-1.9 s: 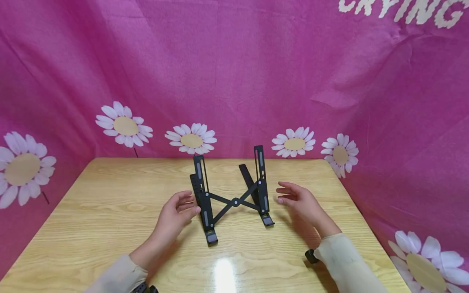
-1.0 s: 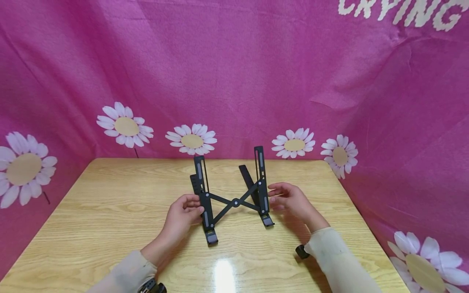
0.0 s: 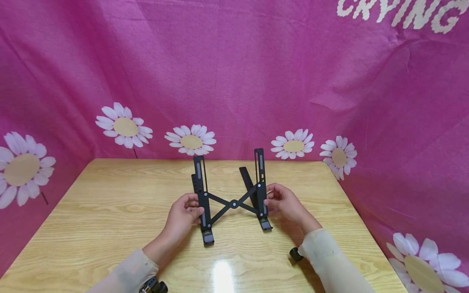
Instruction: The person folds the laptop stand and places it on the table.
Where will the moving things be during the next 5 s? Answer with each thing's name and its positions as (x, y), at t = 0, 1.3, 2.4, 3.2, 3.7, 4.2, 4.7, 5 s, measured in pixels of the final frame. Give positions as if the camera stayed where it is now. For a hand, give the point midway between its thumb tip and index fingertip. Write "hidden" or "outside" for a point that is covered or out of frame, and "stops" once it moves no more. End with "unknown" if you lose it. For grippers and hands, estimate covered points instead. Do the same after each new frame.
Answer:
black folding laptop stand: (234, 204) (229, 204) (226, 198) (227, 195) stops
left hand: (207, 200) (202, 197) (205, 196) (211, 197) (216, 197) (219, 197) (223, 197) (224, 196)
right hand: (266, 194) (263, 200) (254, 200) (249, 201) (247, 201) (244, 202) (242, 202) (239, 202)

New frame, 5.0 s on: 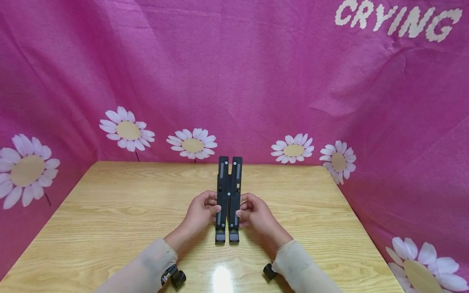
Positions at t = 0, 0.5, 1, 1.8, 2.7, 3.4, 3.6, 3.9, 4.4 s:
black folding laptop stand: (229, 196) (229, 196) (230, 197) (229, 198) (232, 198) (239, 197) stops
left hand: (224, 199) (226, 199) (227, 199) (226, 212) (227, 219) (232, 219) (231, 220) (230, 218) (221, 218)
right hand: (239, 205) (238, 205) (239, 205) (249, 164) (242, 164) (253, 163) (252, 164) (255, 165) (259, 165)

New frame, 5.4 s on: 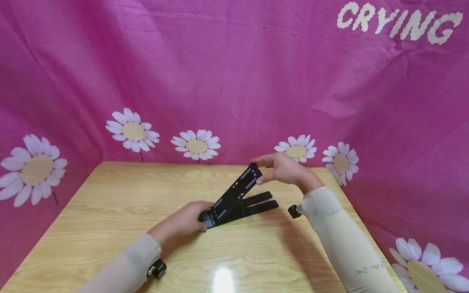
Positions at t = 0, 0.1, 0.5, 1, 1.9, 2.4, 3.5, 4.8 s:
black folding laptop stand: (234, 199) (234, 199) (234, 201) (234, 201) (235, 203) (236, 203) (240, 204) (240, 206)
left hand: (216, 212) (216, 213) (231, 196) (256, 168) (262, 168) (260, 169) (258, 171) (251, 175)
right hand: (255, 171) (254, 171) (266, 179) (272, 197) (271, 197) (274, 203) (272, 215) (265, 223)

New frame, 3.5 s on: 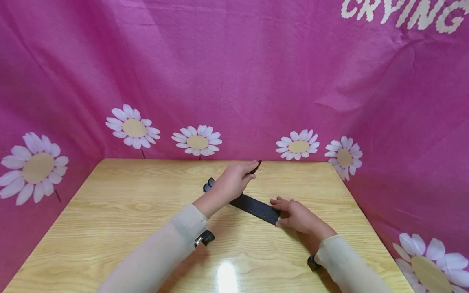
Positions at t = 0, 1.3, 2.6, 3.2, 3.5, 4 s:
left hand: (260, 167) (253, 171) (240, 169) (236, 169) (232, 169) (228, 182)
right hand: (274, 211) (267, 219) (246, 221) (246, 218) (246, 205) (248, 190)

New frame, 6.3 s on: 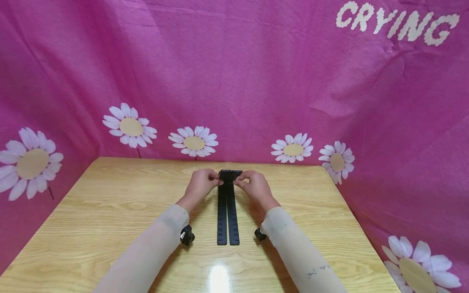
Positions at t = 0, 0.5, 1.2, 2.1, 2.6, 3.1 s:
left hand: (225, 180) (227, 178) (227, 186) (227, 199) (226, 203) unknown
right hand: (238, 181) (237, 180) (237, 186) (235, 198) (235, 202) unknown

